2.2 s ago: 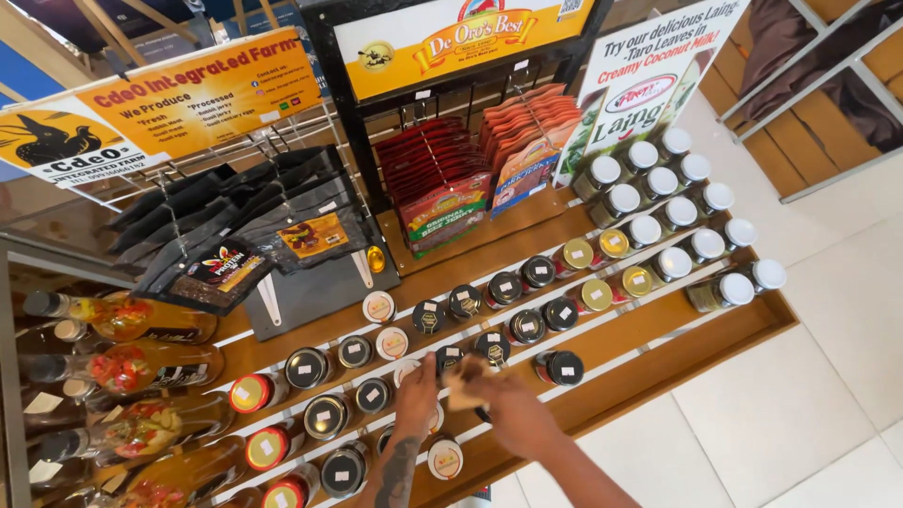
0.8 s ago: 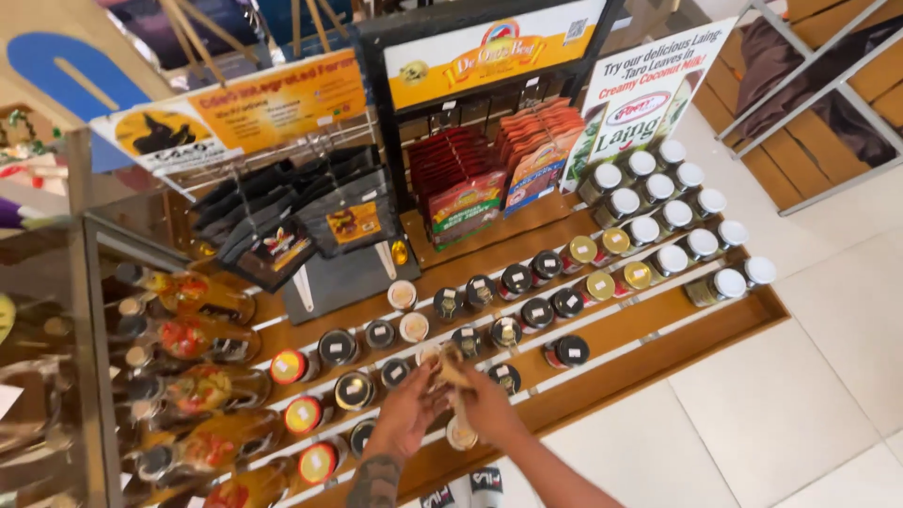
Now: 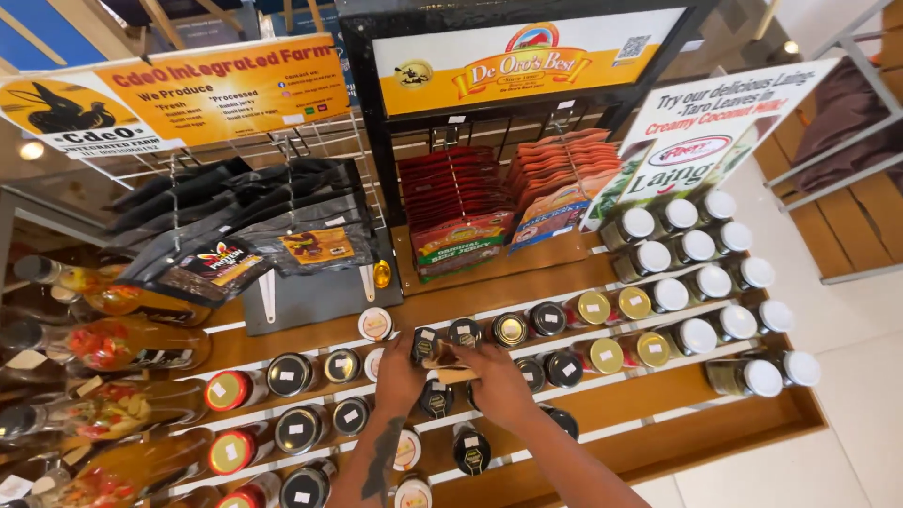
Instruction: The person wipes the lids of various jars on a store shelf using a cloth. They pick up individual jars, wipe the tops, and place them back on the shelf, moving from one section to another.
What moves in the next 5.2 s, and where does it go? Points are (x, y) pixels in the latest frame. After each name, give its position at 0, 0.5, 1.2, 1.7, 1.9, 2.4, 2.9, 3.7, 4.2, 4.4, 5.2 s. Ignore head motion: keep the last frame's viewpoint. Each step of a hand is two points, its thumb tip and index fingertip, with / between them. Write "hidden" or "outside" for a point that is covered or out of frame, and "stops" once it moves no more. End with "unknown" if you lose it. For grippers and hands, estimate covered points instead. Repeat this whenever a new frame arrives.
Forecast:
tan cloth with brown spots: (451, 368) (424, 357) (482, 348) (530, 327) (556, 332) (562, 340) (560, 357) (540, 379) (547, 386) (581, 357) (529, 345)
left hand: (425, 364)/(410, 325) (423, 361)/(415, 321) (448, 355)/(435, 308) (470, 352)/(461, 309) (456, 361)/(441, 310) (457, 357)/(440, 315) (495, 410)/(489, 364) (512, 399)/(498, 356) (495, 408)/(493, 367) (512, 401)/(503, 356) (545, 389)/(515, 344)
right hand: (481, 381)/(457, 345) (454, 366)/(430, 342) (507, 360)/(482, 335) (543, 337)/(534, 312) (558, 338)/(554, 317) (562, 344)/(558, 321) (565, 362)/(555, 337) (568, 399)/(549, 363) (578, 401)/(551, 368) (595, 371)/(580, 345) (559, 356)/(540, 325)

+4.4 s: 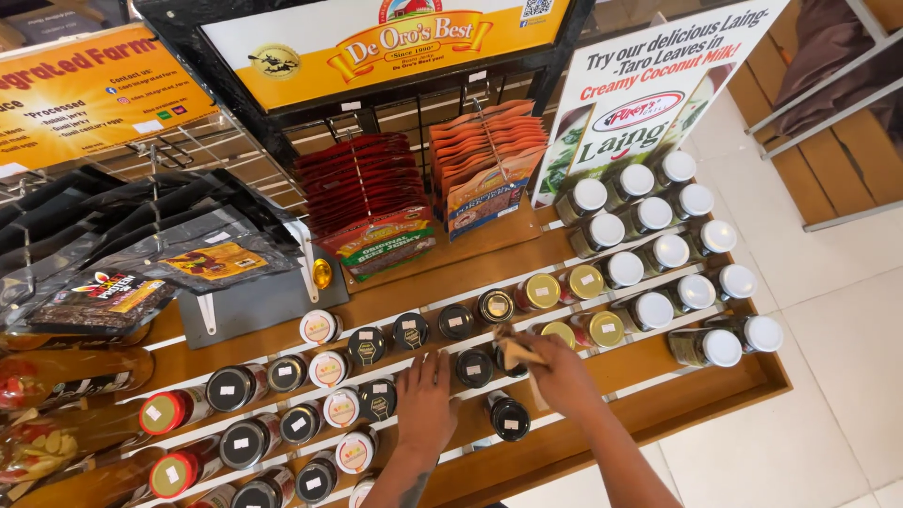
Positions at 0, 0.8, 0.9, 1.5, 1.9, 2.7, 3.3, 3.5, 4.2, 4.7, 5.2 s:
tan cloth with brown spots: (518, 353) (464, 343) (467, 345) (521, 345) (539, 391) (538, 416) (541, 462) (511, 457) (558, 352) (556, 362) (567, 388)
left hand: (454, 400)/(441, 354) (483, 387)/(450, 343) (479, 387)/(449, 348) (479, 385)/(459, 338) (483, 411)/(474, 377) (499, 455)/(475, 406) outside/(431, 475) outside/(439, 477) (547, 383)/(528, 335) (535, 369)/(540, 331) (544, 374)/(540, 331)
right hand: (533, 366)/(518, 339) (496, 352)/(475, 321) (497, 352)/(474, 321) (542, 362)/(525, 326) (545, 401)/(531, 373) (536, 420)/(534, 400) (539, 460)/(534, 449) (513, 460)/(514, 438) (592, 369)/(569, 330) (591, 373)/(559, 346) (603, 396)/(575, 378)

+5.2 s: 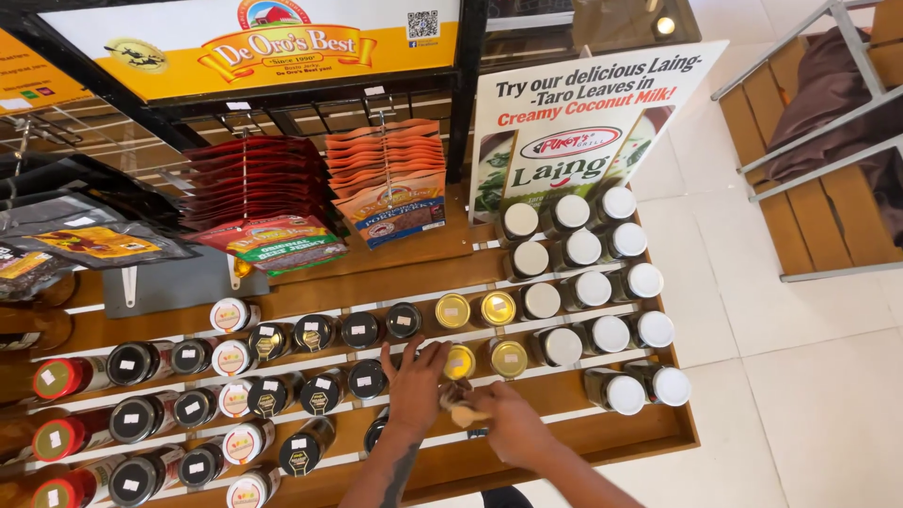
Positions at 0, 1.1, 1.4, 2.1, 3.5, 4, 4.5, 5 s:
tan cloth with brown spots: (461, 405) (514, 266) (510, 302) (550, 305) (458, 376) (494, 399) (465, 409) (607, 345)
left hand: (444, 387)/(447, 344) (460, 335)/(441, 309) (509, 335)/(494, 296) (506, 334)/(494, 294) (449, 398)/(441, 369) (455, 389)/(448, 369) (448, 407)/(458, 395) (548, 398)/(534, 374)
right hand: (493, 419)/(471, 396) (523, 281)/(519, 265) (533, 317)/(517, 297) (562, 322)/(556, 299) (489, 410)/(463, 376) (489, 391)/(480, 384) (459, 423)/(454, 393) (599, 349)/(593, 346)

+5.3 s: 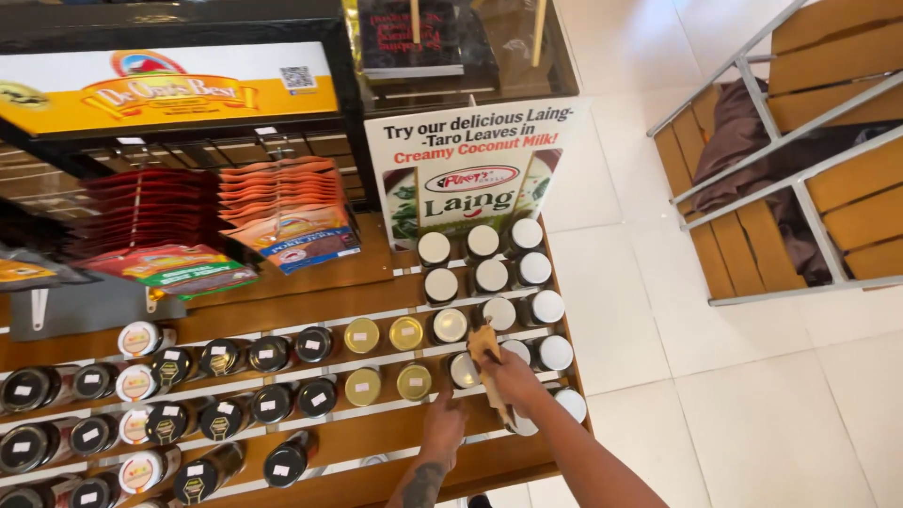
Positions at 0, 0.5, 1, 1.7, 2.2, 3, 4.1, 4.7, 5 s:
tan cloth with brown spots: (485, 356) (489, 357) (463, 368) (478, 363) (464, 373) (457, 327) (443, 286) (427, 258) (508, 265)
left hand: (464, 408)/(454, 388) (454, 416)/(437, 378) (462, 410)/(446, 378) (464, 412)/(445, 374) (463, 420)/(450, 372) (459, 352)/(445, 323) (428, 323)/(435, 299) (426, 316)/(434, 288) (455, 335)/(449, 302)
right hand: (483, 355)/(478, 358) (485, 359)/(476, 364) (489, 379)/(477, 351) (481, 366)/(483, 350) (488, 382)/(475, 353) (479, 343)/(464, 325) (462, 302)/(451, 285) (450, 269)/(441, 251) (517, 279)/(516, 263)

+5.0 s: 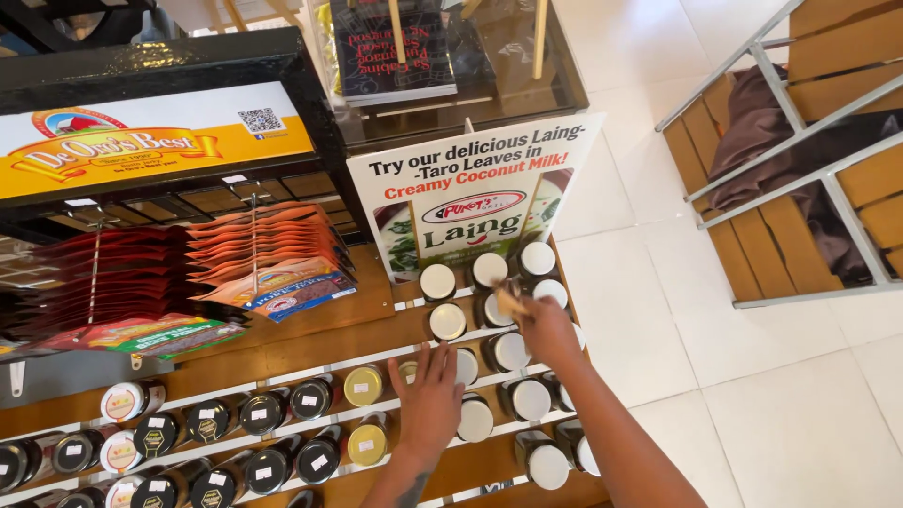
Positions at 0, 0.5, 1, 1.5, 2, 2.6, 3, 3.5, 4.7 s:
tan cloth with brown spots: (509, 302) (508, 376) (548, 400) (554, 374) (534, 347) (529, 366) (528, 368) (538, 484) (404, 436)
left hand: (458, 385)/(448, 349) (478, 448)/(472, 406) (508, 433)/(517, 404) (498, 427)/(511, 390) (493, 389)/(501, 356) (487, 424)/(493, 382) (510, 470)/(505, 434) (535, 497)/(531, 473) (402, 466)/(378, 418)
right hand: (520, 317)/(518, 300) (527, 392)/(515, 369) (558, 410)/(557, 389) (564, 385)/(565, 364) (542, 358)/(540, 340) (545, 375)/(538, 362) (545, 385)/(538, 364) (550, 501)/(544, 477) (423, 464)/(404, 433)

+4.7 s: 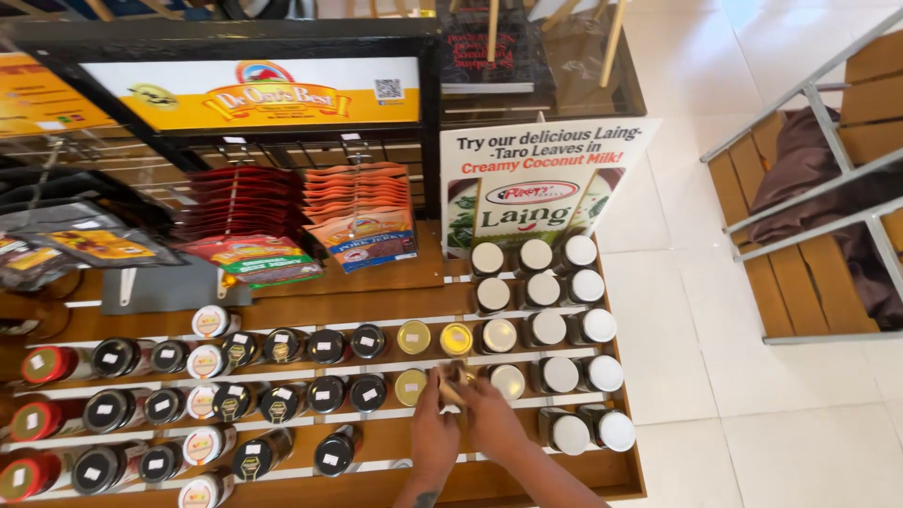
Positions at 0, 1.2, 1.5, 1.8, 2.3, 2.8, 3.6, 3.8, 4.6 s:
tan cloth with brown spots: (454, 384) (351, 442) (337, 445) (326, 411) (259, 402) (204, 412) (214, 395) (223, 388) (201, 437)
left hand: (448, 412)/(431, 366) (327, 432)/(325, 418) (328, 439)/(320, 434) (303, 444)/(294, 433) (224, 441)/(192, 406) (215, 423)/(198, 389) (221, 432)/(197, 398) (213, 439)/(184, 393) (189, 446)/(180, 407)
right hand: (469, 411)/(455, 381) (365, 432)/(368, 418) (330, 458)/(334, 427) (338, 433)/(333, 394) (287, 426)/(266, 396) (222, 440)/(210, 410) (239, 419)/(217, 388) (241, 416)/(226, 383) (218, 455)/(208, 434)

